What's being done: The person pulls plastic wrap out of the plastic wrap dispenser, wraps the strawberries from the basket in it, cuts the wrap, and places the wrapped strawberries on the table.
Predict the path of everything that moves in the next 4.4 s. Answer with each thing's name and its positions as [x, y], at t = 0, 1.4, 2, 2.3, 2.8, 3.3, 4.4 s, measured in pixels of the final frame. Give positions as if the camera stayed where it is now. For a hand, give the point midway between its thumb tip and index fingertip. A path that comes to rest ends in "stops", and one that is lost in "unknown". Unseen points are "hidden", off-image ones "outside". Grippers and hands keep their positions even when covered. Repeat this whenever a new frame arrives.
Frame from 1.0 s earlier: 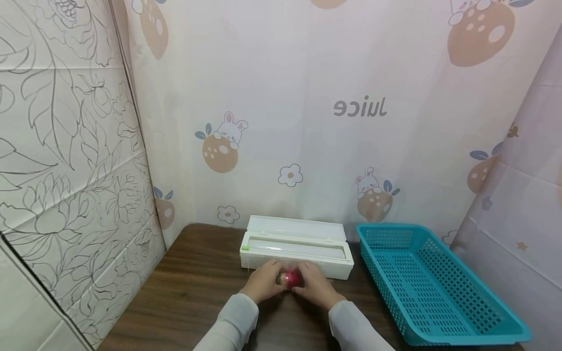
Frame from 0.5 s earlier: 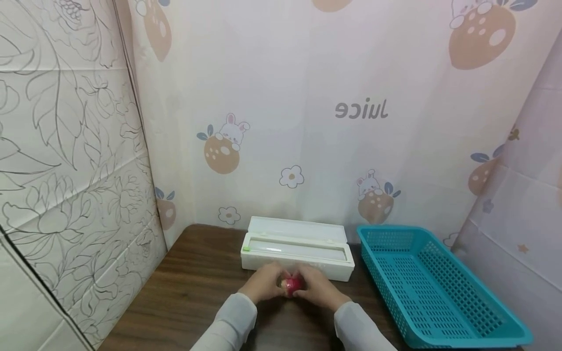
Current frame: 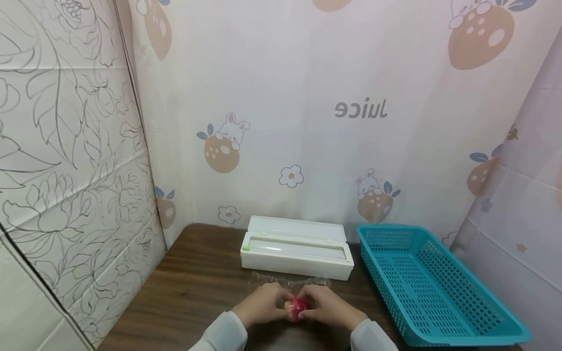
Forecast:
red strawberry: [296, 309] [297, 320] [298, 315] [296, 312] [299, 310] [298, 306] [298, 295]
sheet of clear plastic wrap: [292, 290] [295, 307] [295, 308] [294, 308] [296, 306] [298, 304] [298, 293]
left hand: [302, 311] [300, 319] [299, 312] [299, 309] [305, 315] [306, 306] [305, 291]
right hand: [305, 310] [309, 328] [310, 323] [309, 319] [309, 314] [309, 303] [311, 296]

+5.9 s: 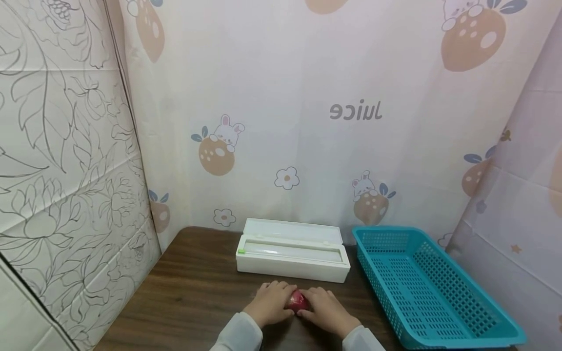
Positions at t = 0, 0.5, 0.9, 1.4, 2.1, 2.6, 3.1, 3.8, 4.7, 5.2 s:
red strawberry: [296, 300] [297, 301] [296, 286] [297, 273] [300, 266] [302, 267] [306, 269] [298, 265] [304, 274] [303, 275]
sheet of clear plastic wrap: [296, 298] [297, 299] [296, 285] [299, 273] [300, 266] [302, 267] [304, 269] [298, 265] [302, 273] [302, 274]
left hand: [304, 303] [306, 303] [307, 288] [307, 272] [310, 265] [312, 267] [316, 270] [308, 266] [312, 275] [312, 275]
right hand: [306, 308] [309, 304] [312, 285] [322, 276] [317, 274] [309, 277] [300, 288] [319, 273] [318, 273] [313, 273]

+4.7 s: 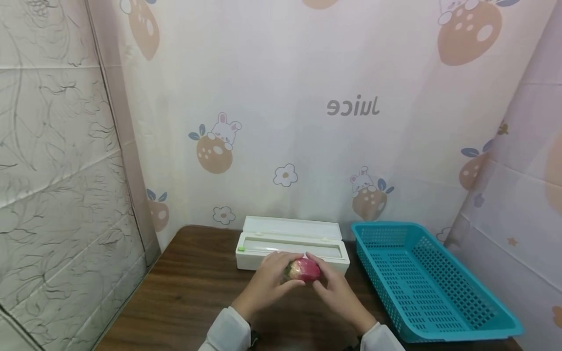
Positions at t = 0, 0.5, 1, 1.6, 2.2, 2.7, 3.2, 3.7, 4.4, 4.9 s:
red strawberry: [304, 270] [303, 271] [307, 270] [302, 272] [303, 270] [302, 269] [299, 270] [294, 268] [296, 262] [303, 259]
sheet of clear plastic wrap: [302, 269] [302, 270] [305, 269] [300, 271] [301, 270] [299, 269] [296, 270] [292, 268] [292, 262] [294, 259]
left hand: [312, 271] [312, 271] [316, 270] [311, 272] [303, 271] [297, 267] [297, 266] [299, 270] [313, 280] [291, 261]
right hand: [317, 268] [313, 269] [311, 274] [318, 264] [315, 266] [314, 267] [312, 266] [308, 268] [309, 261] [318, 256]

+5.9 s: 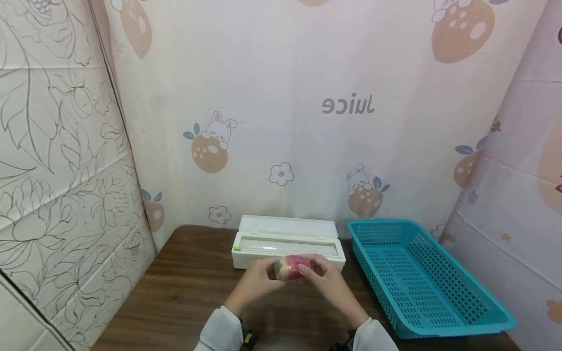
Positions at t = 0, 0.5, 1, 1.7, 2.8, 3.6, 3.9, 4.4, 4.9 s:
left hand: [298, 274] [304, 276] [297, 260] [295, 268] [294, 270] [294, 279] [292, 278] [299, 274] [297, 270]

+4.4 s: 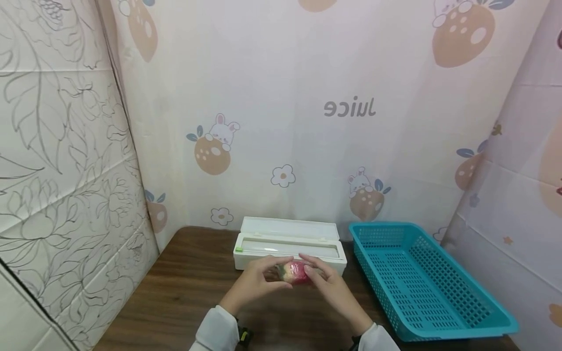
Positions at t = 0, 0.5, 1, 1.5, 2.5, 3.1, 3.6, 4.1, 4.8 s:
red strawberry: [296, 272] [294, 272] [297, 264] [298, 266] [296, 273] [296, 281] [292, 294] [288, 306] [289, 307]
sheet of clear plastic wrap: [295, 272] [294, 272] [297, 264] [298, 266] [296, 273] [296, 281] [292, 294] [288, 306] [289, 307]
left hand: [301, 275] [299, 271] [298, 264] [298, 266] [295, 273] [294, 284] [292, 297] [289, 309] [290, 309]
right hand: [310, 262] [307, 263] [304, 268] [306, 268] [307, 273] [308, 284] [305, 299] [302, 310] [303, 312]

